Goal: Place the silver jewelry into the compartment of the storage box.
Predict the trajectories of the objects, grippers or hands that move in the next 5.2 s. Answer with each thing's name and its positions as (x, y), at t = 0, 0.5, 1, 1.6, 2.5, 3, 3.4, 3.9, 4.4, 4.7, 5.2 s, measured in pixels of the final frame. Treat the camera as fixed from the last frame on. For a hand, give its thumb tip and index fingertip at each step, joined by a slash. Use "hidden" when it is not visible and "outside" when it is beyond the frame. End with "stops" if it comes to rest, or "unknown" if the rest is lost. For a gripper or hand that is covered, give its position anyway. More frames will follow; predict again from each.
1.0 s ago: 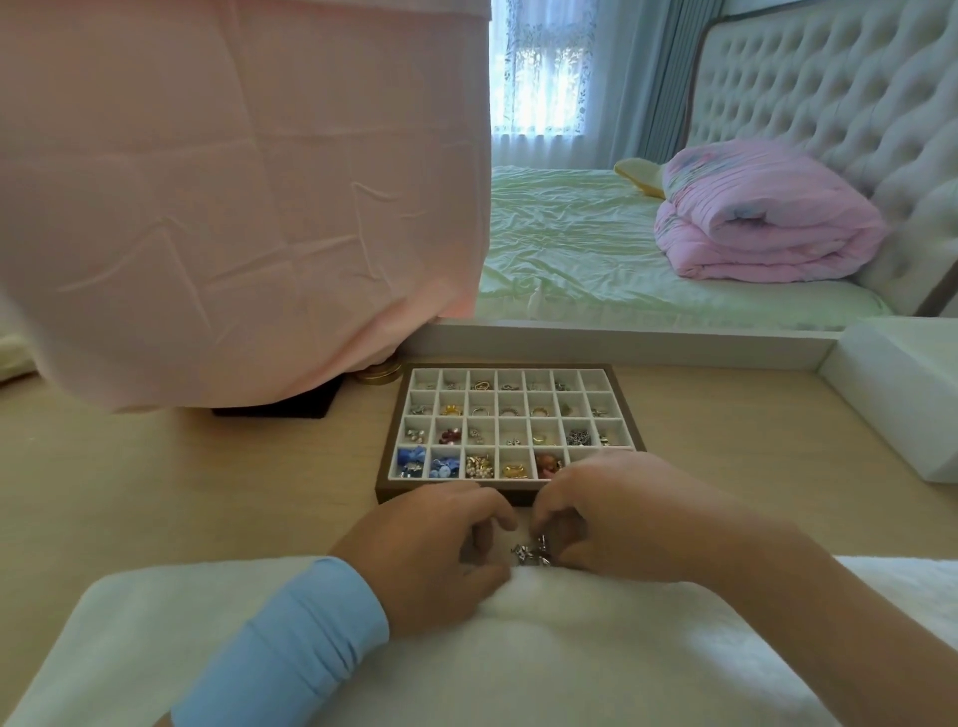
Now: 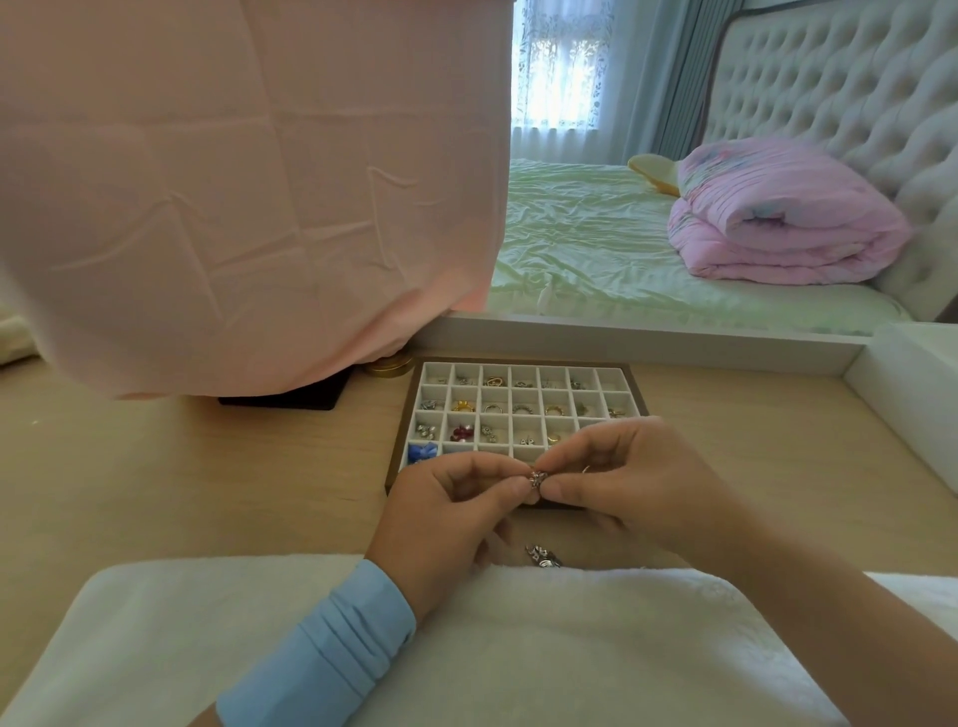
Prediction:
small silver jewelry piece: (536, 480) (529, 481) (533, 489) (535, 425) (527, 428) stops
small silver earring: hidden hidden hidden hidden hidden hidden hidden hidden (550, 540) (547, 532) (548, 511)
small silver earring: hidden hidden hidden hidden hidden hidden hidden hidden (519, 535) (521, 526) (515, 483)
left hand: (524, 486)/(534, 476) (513, 478)/(529, 479) (517, 483)/(533, 485) (520, 423)/(536, 413) (498, 407)/(513, 407) (502, 406)/(516, 401) (521, 495)/(524, 396) (541, 545)/(562, 517) (526, 525)/(539, 509) (521, 512)/(533, 503) (508, 480)/(515, 471)
right hand: (543, 490)/(538, 475) (542, 480)/(527, 472) (537, 485)/(522, 485) (547, 428)/(547, 440) (515, 405)/(516, 415) (528, 393)/(519, 393) (552, 489)/(543, 446) (572, 556)/(547, 527) (565, 517)/(549, 514) (548, 524)/(532, 519) (556, 509)/(542, 512)

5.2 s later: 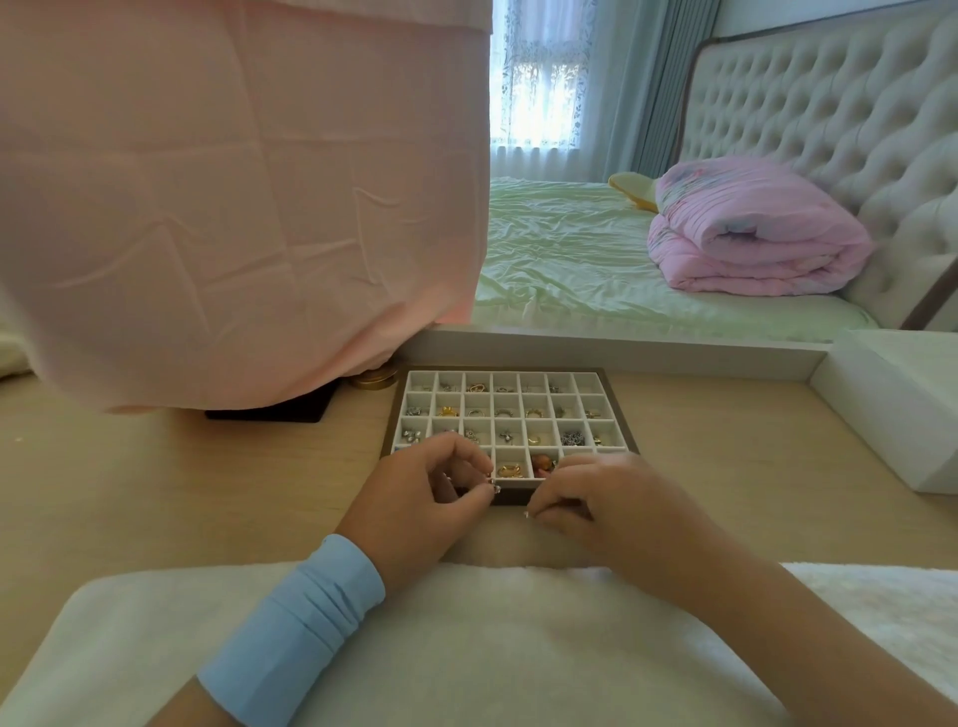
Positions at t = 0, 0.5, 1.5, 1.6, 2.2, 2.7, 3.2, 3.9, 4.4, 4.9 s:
small silver earring: (528, 514) (598, 366) hidden hidden (580, 381) (580, 381) hidden hidden hidden hidden
small silver earring: (495, 487) (511, 433) (532, 355) (533, 358) (535, 337) (561, 340) hidden hidden hidden hidden
left hand: (489, 484)/(495, 475) (543, 351)/(553, 348) (536, 360)/(537, 351) (535, 363)/(538, 353) (538, 343)/(534, 341) (560, 340)/(563, 341) (566, 376)/(566, 359) (558, 376)/(565, 361) (528, 408)/(509, 355) (479, 484)/(430, 389)
right hand: (536, 512)/(523, 515) (603, 361)/(598, 365) (578, 373)/(575, 381) (580, 373)/(575, 384) (576, 362)/(573, 361) (560, 343)/(561, 338) (586, 364)/(583, 372) (588, 366)/(585, 377) (552, 393)/(559, 354) (556, 485)/(591, 384)

